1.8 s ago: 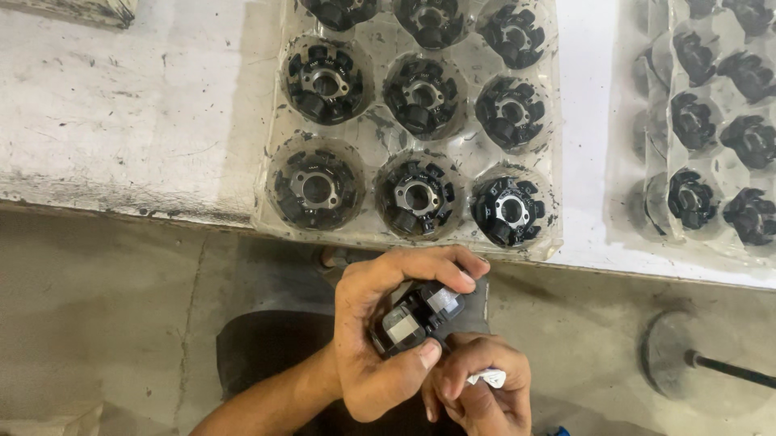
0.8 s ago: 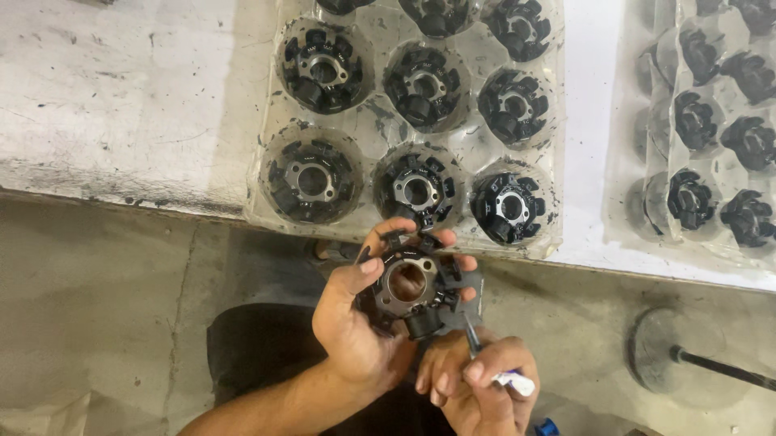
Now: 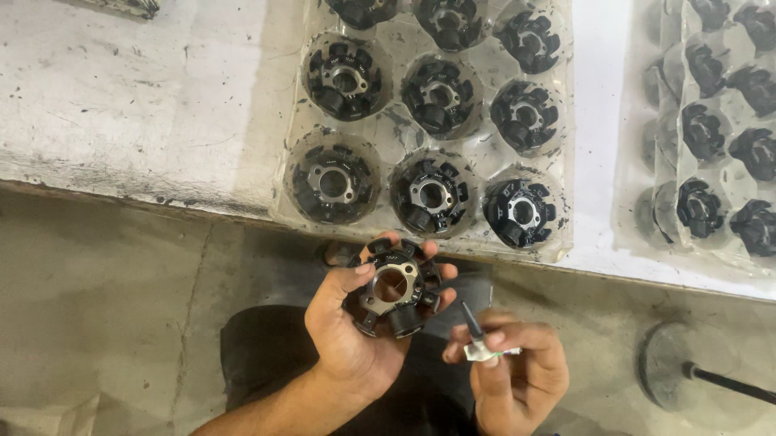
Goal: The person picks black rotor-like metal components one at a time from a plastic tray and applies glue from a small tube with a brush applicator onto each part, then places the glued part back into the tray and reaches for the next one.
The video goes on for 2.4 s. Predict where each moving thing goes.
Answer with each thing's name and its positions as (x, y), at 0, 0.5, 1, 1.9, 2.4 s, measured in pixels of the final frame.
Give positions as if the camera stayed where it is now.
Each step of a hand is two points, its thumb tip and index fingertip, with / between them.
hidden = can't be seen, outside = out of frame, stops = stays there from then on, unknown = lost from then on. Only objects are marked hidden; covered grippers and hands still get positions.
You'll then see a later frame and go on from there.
black stator with metal center ring: (393, 287) (394, 294) (397, 298) (398, 297) (384, 310)
small white glue tube with dark nozzle: (483, 348) (464, 358) (461, 358) (452, 351) (592, 385)
left hand: (360, 267)/(395, 240) (365, 275)/(398, 248) (369, 277)/(403, 252) (371, 269)/(410, 256) (352, 272)/(400, 264)
right hand: (491, 350)/(495, 337) (456, 361)/(444, 358) (452, 359)/(440, 367) (451, 361)/(440, 364) (605, 409)/(591, 398)

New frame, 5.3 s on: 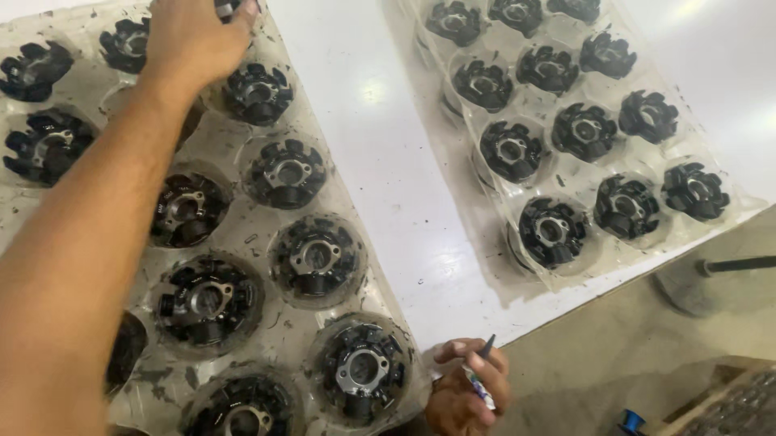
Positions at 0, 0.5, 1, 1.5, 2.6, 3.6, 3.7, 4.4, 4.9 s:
black stator with metal center ring: (230, 7) (144, 349) outside outside outside outside outside outside outside
small white glue tube with dark nozzle: (478, 379) (469, 324) outside outside outside outside outside outside outside
left hand: (260, 3)/outside (62, 414)/(115, 289) outside/(185, 407) outside/(219, 431) outside outside outside outside outside
right hand: (490, 405)/(479, 356) (481, 335)/(489, 320) outside/(458, 424) outside outside outside outside outside outside

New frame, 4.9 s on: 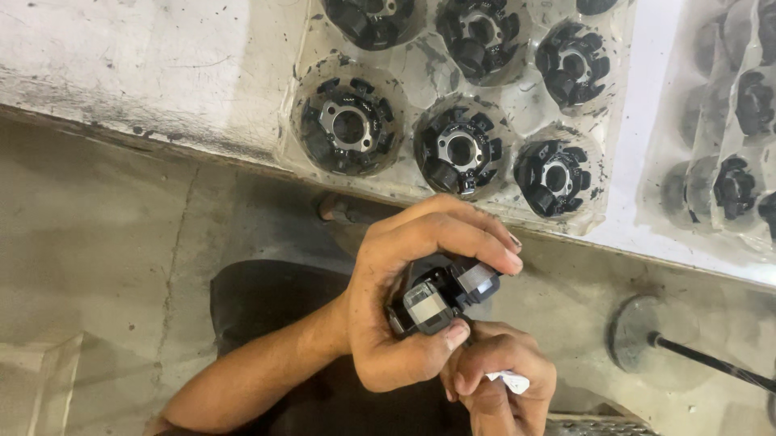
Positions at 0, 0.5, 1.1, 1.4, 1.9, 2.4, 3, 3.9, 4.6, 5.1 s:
black stator with metal center ring: (441, 294) (441, 287) (435, 267) (411, 263) (383, 252) (355, 233) (385, 234) (414, 289) (416, 284) (414, 278)
small white glue tube with dark nozzle: (498, 374) (497, 375) (482, 397) (517, 393) (492, 353) (573, 334) (540, 324) (454, 396) (458, 393) (466, 371)
left hand: (439, 329)/(493, 272) (433, 323)/(490, 258) (419, 279)/(452, 228) (406, 294)/(429, 228) (378, 276)/(392, 213) (334, 237)/(356, 177) (353, 231)/(386, 172) (411, 326)/(427, 245) (410, 322)/(424, 240) (411, 308)/(424, 237)
right hand: (495, 385)/(465, 383) (494, 386)/(467, 384) (446, 388)/(454, 392) (505, 388)/(493, 362) (495, 353)/(503, 336) (579, 339)/(597, 333) (544, 324)/(558, 309) (414, 383)/(426, 382) (432, 387)/(426, 380) (456, 368)/(439, 374)

